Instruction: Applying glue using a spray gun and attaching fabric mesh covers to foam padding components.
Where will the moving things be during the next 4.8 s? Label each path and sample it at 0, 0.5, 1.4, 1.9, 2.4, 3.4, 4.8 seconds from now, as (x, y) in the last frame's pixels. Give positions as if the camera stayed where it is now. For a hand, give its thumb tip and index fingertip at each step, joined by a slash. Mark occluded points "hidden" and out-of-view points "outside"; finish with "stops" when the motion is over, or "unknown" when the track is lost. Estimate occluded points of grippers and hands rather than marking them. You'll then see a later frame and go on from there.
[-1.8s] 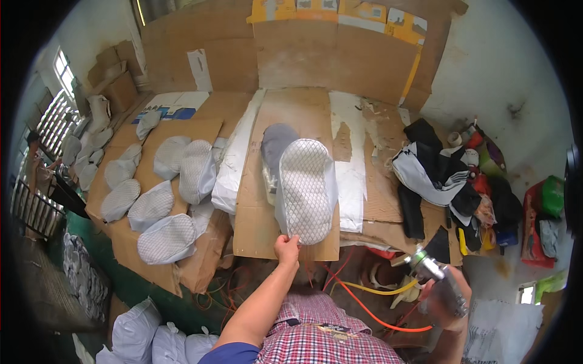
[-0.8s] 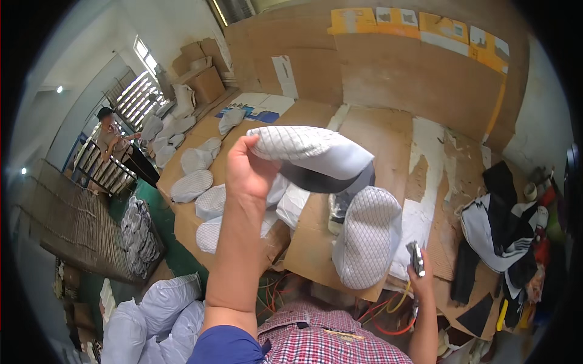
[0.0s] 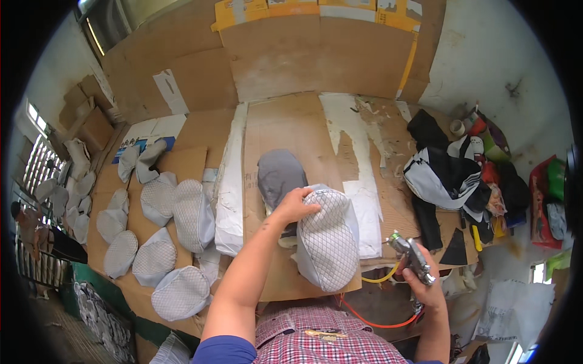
metal spray gun: (414, 258) (367, 272) (405, 282) (411, 324) (409, 354) (453, 298) (309, 252)
white quilted mesh cover: (327, 238) (296, 212) (300, 215) (300, 215) (300, 215) (300, 207) (142, 159)
left hand: (316, 202)/(312, 190) (268, 174)/(262, 160) (231, 242)/(226, 236) (254, 293)/(252, 289) (246, 297)/(244, 294) (297, 256)/(295, 259) (92, 173)/(90, 165)
right hand: (404, 273)/(412, 245) (370, 284)/(366, 259) (398, 298)/(405, 273) (406, 342)/(414, 321) outside/(410, 350) (448, 317)/(450, 293) (304, 258)/(302, 238)

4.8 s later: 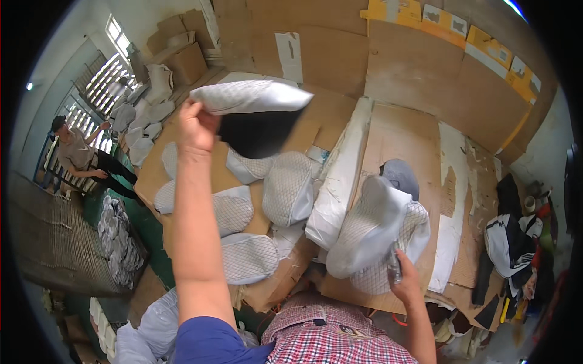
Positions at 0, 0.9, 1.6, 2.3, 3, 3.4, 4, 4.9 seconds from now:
metal spray gun: (394, 266) (446, 241) (446, 241) (446, 241) (446, 241) (446, 241) (446, 239) (442, 264)
white quilted mesh cover: (253, 111) (216, 152) stops
white quilted mesh cover: (366, 226) (309, 258) (376, 248) (398, 226) (400, 219) (404, 226) (407, 233) (416, 240)
left hand: (198, 101)/(199, 92) (322, 239)/(319, 233) (374, 245)/(354, 228) (394, 230)/(366, 218) (395, 173)/(391, 166) (413, 179)/(405, 178) (390, 269)/(375, 260) (420, 213)/(412, 205)
right hand: (391, 271)/(398, 252) (391, 272)/(396, 246) (419, 225)/(429, 211) (394, 267)/(403, 247) (387, 277)/(389, 257) (400, 268)/(403, 249) (429, 258)/(442, 241) (431, 275)/(443, 256)

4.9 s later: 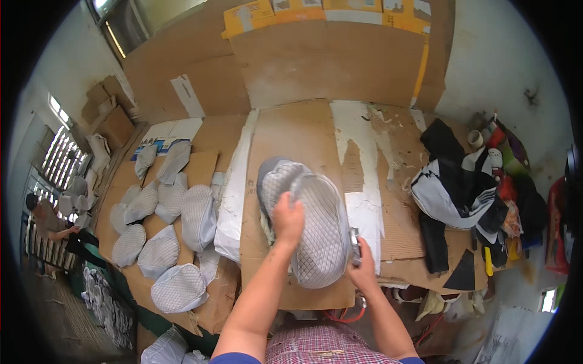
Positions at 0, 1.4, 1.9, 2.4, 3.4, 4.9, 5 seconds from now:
metal spray gun: (355, 246) (381, 310) (389, 349) outside outside (407, 336) (387, 338)
white quilted mesh cover: (317, 229) (302, 234) (299, 236) (299, 236) (303, 233) (231, 281) (200, 278)
left hand: (300, 202)/(291, 197) (277, 232)/(253, 217) (275, 258)/(257, 245) (232, 287)/(223, 280) (311, 266)/(309, 269) (189, 292)/(193, 280) (152, 290)/(153, 278)
right hand: (352, 261)/(359, 236) (375, 319)/(380, 291) (377, 356)/(388, 334) outside outside/(425, 354) (404, 351)/(407, 325) (383, 349)/(385, 328)

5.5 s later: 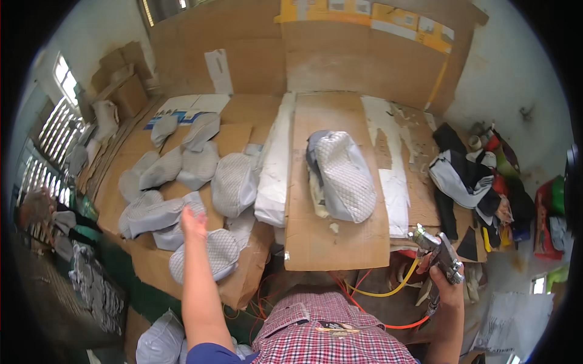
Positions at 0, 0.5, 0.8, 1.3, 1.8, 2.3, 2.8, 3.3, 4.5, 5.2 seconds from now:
metal spray gun: (441, 252) (427, 216) (366, 201) (416, 213) (448, 244) (455, 286) (465, 278) (474, 252) (393, 206) (393, 206)
white quilted mesh cover: (343, 177) (349, 177) (350, 175) (347, 176) (349, 180) (349, 180) (349, 180) (341, 180) (321, 175) (167, 186)
left hand: (188, 206)/(190, 206) (314, 149)/(312, 148) (317, 149)/(317, 143) (330, 146)/(324, 135) (259, 206)/(254, 200) (259, 272)/(256, 268) (284, 259)/(282, 255) (342, 223)/(337, 224) (328, 210)/(330, 208) (125, 159)/(130, 153)
right hand: (429, 268)/(433, 242) (419, 227)/(424, 209) (364, 210)/(370, 192) (410, 229)/(411, 207) (443, 258)/(445, 234) (450, 300)/(453, 278) (456, 297)/(461, 272) (465, 269)/(467, 244) (362, 209)/(354, 203) (421, 173)/(413, 163)

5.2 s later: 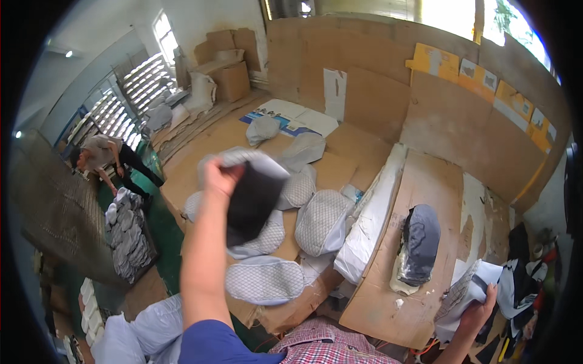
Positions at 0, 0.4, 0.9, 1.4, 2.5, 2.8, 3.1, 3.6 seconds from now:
metal spray gun: (453, 295) (453, 295) (453, 295) (453, 295) (463, 360) outside outside outside
white quilted mesh cover: (248, 189) (200, 169) stops
white quilted mesh cover: (466, 298) (450, 212) (419, 264) (419, 266) stops
left hand: (218, 156)/(225, 153) (291, 170)/(298, 173) (403, 256)/(386, 240) (420, 226)/(416, 219) (411, 228)/(405, 221) (389, 220)/(378, 203) (305, 280)/(301, 273) (300, 303)/(299, 300)
right hand: (493, 285)/(492, 272) (498, 242)/(494, 223) (426, 304)/(435, 294) (385, 309)/(392, 295) outside/(464, 351) outside/(461, 360) outside outside

